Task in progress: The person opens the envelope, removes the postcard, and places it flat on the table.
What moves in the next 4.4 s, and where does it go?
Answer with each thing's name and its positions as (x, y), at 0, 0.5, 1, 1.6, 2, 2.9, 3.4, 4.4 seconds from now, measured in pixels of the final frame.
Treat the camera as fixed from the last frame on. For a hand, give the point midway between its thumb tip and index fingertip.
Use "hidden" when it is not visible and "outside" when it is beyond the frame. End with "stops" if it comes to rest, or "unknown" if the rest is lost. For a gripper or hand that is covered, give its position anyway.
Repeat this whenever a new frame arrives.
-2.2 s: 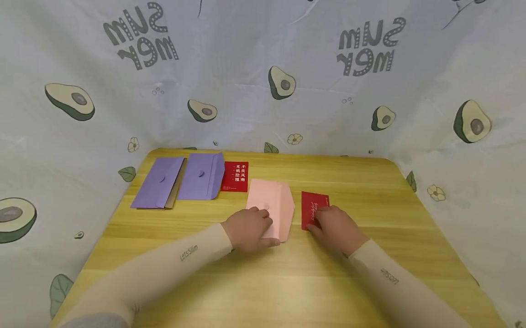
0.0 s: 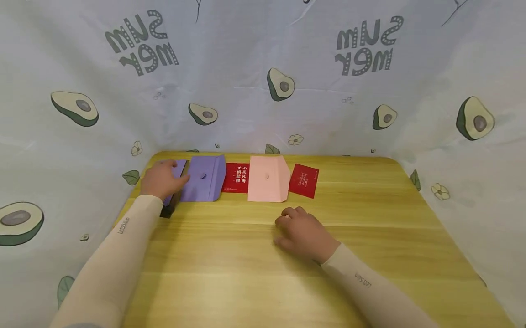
purple envelope: (167, 181) (166, 180) (167, 181) (168, 182) (161, 181) (231, 232) (244, 246) (245, 262)
left hand: (192, 171) (178, 180) (178, 183) (178, 184) (168, 179) (242, 230) (261, 247) (255, 256)
right hand: (287, 235) (282, 241) (282, 241) (282, 241) (282, 241) (281, 228) (278, 248) (271, 250)

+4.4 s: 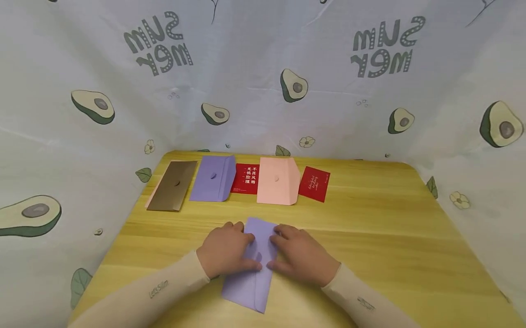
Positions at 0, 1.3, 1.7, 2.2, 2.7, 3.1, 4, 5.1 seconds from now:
left hand: (264, 258) (270, 258) (268, 259) (266, 260) (267, 260) (266, 259) (267, 258) (289, 260)
right hand: (279, 254) (270, 253) (266, 254) (268, 257) (270, 256) (279, 254) (293, 258) (292, 256)

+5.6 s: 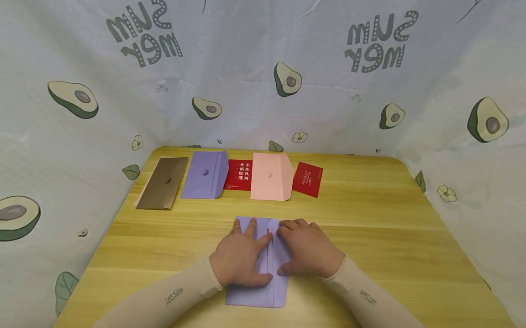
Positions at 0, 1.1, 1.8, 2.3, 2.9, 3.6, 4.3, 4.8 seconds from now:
purple envelope: (256, 261) (254, 261) (255, 260) (255, 261) (255, 262) (255, 261) (257, 264) (283, 279)
red postcard with 100% print: hidden hidden hidden hidden (272, 257) (279, 257) (294, 254) (354, 253)
left hand: (281, 255) (280, 254) (281, 252) (281, 253) (282, 254) (282, 254) (282, 257) (308, 279)
right hand: (288, 253) (284, 250) (283, 247) (282, 247) (287, 247) (294, 246) (310, 245) (368, 251)

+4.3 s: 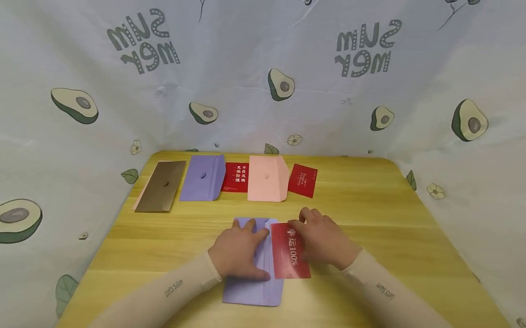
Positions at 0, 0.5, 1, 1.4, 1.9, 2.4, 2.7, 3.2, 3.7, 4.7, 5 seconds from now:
purple envelope: (254, 261) (280, 275) (329, 260) (350, 226) (353, 192) (353, 182) (353, 183) (350, 184) stops
red postcard with 100% print: (290, 251) (347, 249) (378, 233) (382, 216) (383, 198) (377, 188) stops
left hand: (278, 254) (304, 275) (352, 265) (362, 237) (367, 207) (364, 205) (364, 203) (327, 200) (254, 180) (182, 190) (180, 189)
right hand: (305, 243) (361, 247) (396, 241) (395, 223) (392, 206) (388, 198) (391, 192) (355, 195) (306, 208) (294, 221) (294, 221)

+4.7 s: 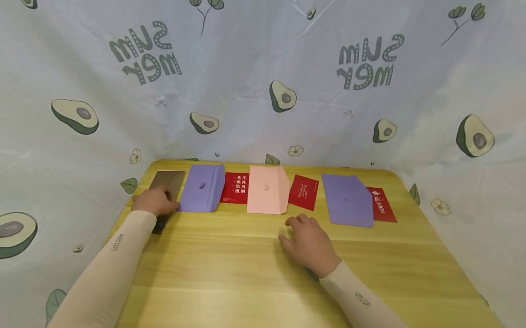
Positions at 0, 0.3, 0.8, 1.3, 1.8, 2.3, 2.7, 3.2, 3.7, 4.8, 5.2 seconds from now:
gold-brown envelope: (164, 192) (163, 194) (163, 196) (161, 195) (197, 205) (247, 240) (253, 247) (253, 250) (253, 258) stops
left hand: (180, 200) (178, 199) (173, 196) (171, 195) (209, 201) (262, 230) (272, 241) (272, 245) (266, 255) (263, 254) (261, 256)
right hand: (294, 234) (294, 234) (294, 235) (293, 237) (286, 236) (277, 228) (272, 237) (275, 239) (276, 246) (263, 251) (261, 252)

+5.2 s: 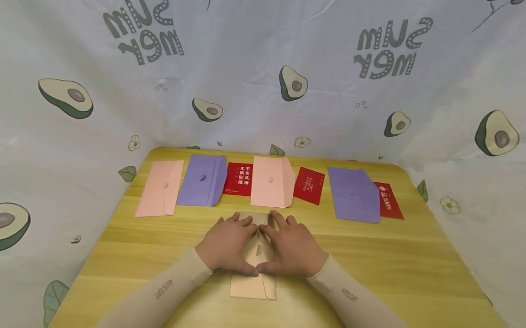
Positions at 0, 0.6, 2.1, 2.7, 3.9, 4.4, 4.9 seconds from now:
left hand: (267, 253) (266, 255) (267, 258) (272, 254) (276, 253) stops
right hand: (267, 249) (269, 248) (296, 251) (293, 251) (287, 253) (285, 249) (281, 246)

